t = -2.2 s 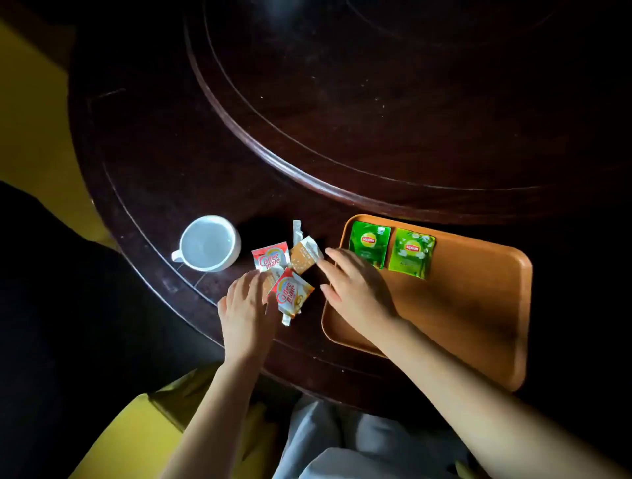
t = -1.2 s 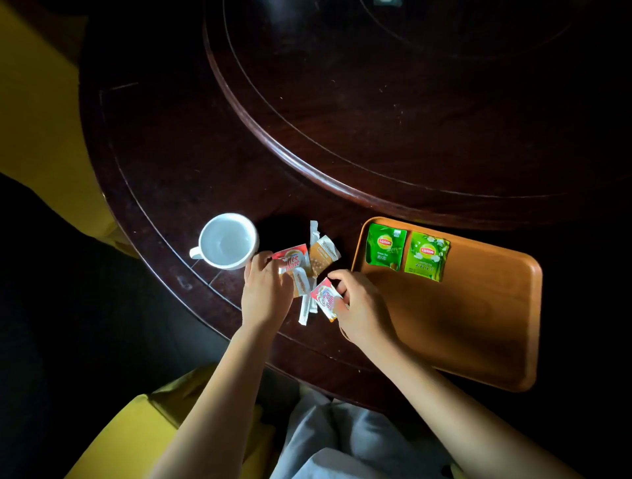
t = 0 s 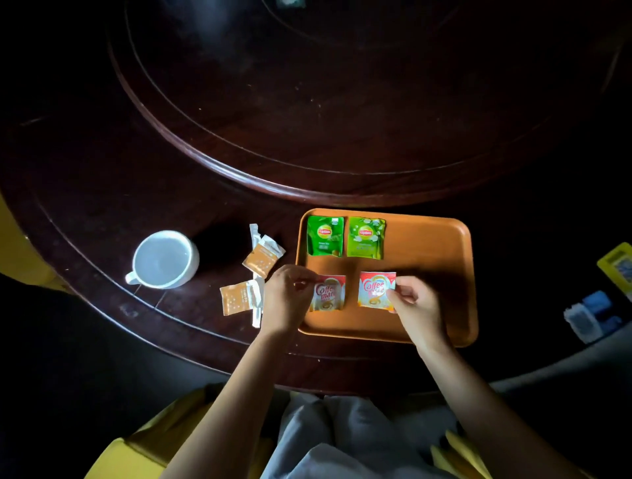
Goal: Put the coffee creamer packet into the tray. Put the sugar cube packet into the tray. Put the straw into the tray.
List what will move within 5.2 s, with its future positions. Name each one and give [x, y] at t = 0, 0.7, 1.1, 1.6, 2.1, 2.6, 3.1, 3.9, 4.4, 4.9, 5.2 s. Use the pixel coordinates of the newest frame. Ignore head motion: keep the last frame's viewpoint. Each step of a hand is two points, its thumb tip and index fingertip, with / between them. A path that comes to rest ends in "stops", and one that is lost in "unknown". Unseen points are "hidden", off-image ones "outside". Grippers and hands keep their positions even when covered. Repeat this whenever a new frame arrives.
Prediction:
red and white Coffee-mate packet: [328, 293] [322, 285] [322, 276] stops
red and white Coffee-mate packet: [377, 290] [371, 287] [362, 278] stops
brown and white sugar packet: [238, 297] [238, 297] [238, 297] [238, 297] [238, 297] [235, 302] [285, 304] [320, 314] [320, 314] [325, 313] [325, 313]
brown and white sugar packet: [264, 257] [264, 257] [264, 257] [264, 257] [259, 258] [261, 260] [343, 293] [365, 316] stops
left hand: [305, 287]/[316, 280] [332, 333]/[330, 295] [335, 321]/[332, 279] [334, 324]/[327, 280] [231, 305]/[221, 274] [221, 308]/[216, 297] [270, 303]/[277, 298] [334, 363]/[332, 325] [326, 352]/[325, 323] [258, 306]/[246, 299] [253, 299]/[249, 311]
right hand: [389, 292]/[391, 284] [370, 312]/[367, 289] [361, 297]/[360, 279] [359, 292]/[361, 274] [273, 269]/[264, 245] [274, 252]/[261, 241] [361, 290]/[348, 279] [362, 354]/[356, 324] [361, 340]/[355, 322] [265, 292]/[268, 283] [268, 288]/[269, 280]

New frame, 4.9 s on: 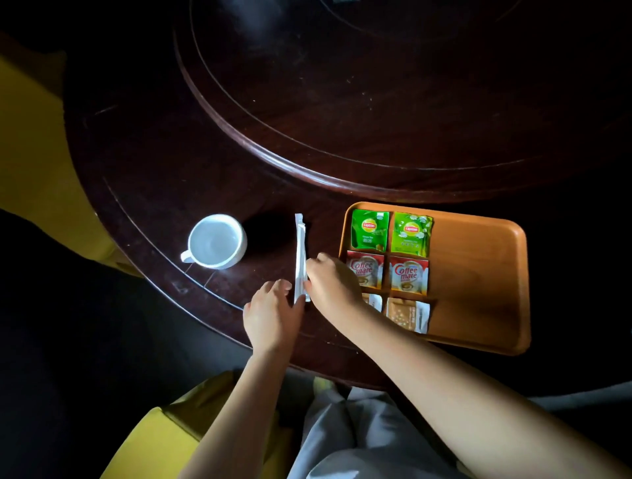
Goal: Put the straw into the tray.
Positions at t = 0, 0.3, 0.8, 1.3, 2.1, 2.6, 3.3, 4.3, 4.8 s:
paper-wrapped straw: [299, 267] [299, 267] [288, 263] [296, 267] [469, 280] [473, 280] [454, 276] [437, 117] [437, 117]
paper-wrapped straw: [303, 258] [303, 258] [291, 259] [325, 255] [485, 289] [492, 285] [491, 282] [467, 115] [467, 115]
left hand: [301, 293]/[289, 286] [296, 286]/[291, 297] [286, 290]/[286, 297] [302, 300]/[302, 298] [449, 304]/[446, 313] [454, 316]/[464, 273] [456, 317]/[466, 275] [402, 286]/[390, 267] [337, 270]/[341, 267]
right hand: [309, 279]/[312, 271] [311, 276]/[313, 269] [308, 274]/[307, 273] [333, 279]/[329, 281] [484, 311]/[483, 312] [500, 313]/[505, 283] [485, 314]/[488, 278] [509, 304]/[522, 278] [523, 289]/[524, 282]

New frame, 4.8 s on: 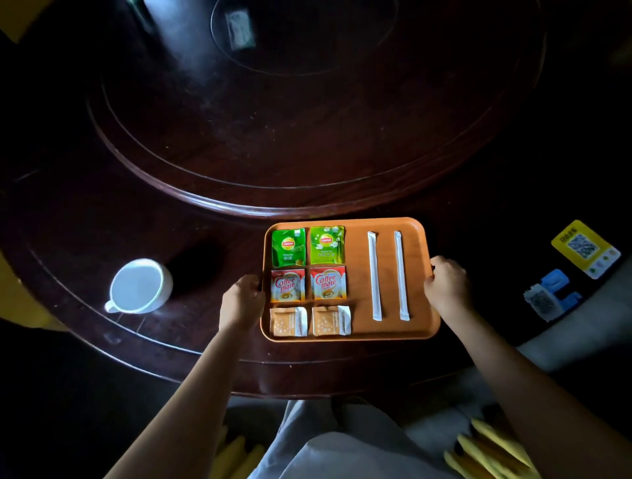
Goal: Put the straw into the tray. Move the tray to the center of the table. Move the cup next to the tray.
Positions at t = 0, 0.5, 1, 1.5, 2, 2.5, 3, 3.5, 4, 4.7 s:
wooden tray: [349, 278] [336, 284] [310, 217] [307, 154] [309, 145] stops
left hand: [261, 292]/[267, 288] [240, 300]/[245, 291] [212, 234]/[215, 222] [220, 168]/[225, 160] [228, 157]/[231, 151] [228, 158]/[229, 152] [228, 162]/[235, 159] [196, 263]/[191, 256] [127, 299]/[111, 288] [120, 302]/[129, 302]
right hand: [431, 275]/[431, 269] [422, 279]/[422, 268] [399, 212]/[396, 202] [387, 147]/[383, 142] [382, 135]/[381, 130] [379, 133]/[377, 132] [371, 140]/[379, 133] [295, 257]/[290, 244] [283, 273]/[275, 244] [283, 271]/[276, 243]

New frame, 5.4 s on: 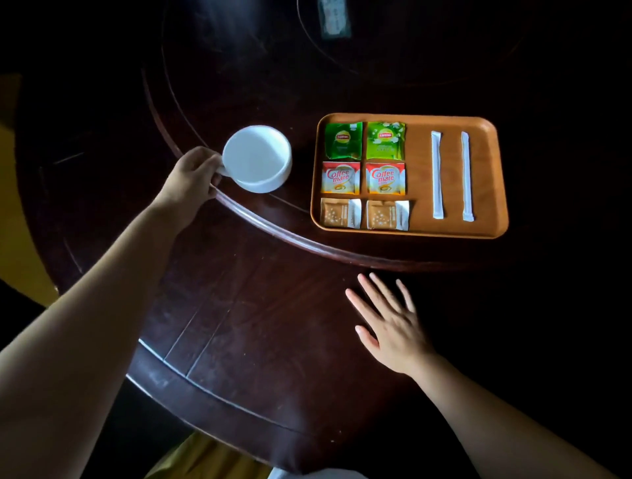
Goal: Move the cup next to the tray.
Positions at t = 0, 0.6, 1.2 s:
white cup: [257, 158] [272, 156] [270, 156]
left hand: [219, 157]/[226, 164] [236, 149]/[242, 157] [232, 152]/[244, 149]

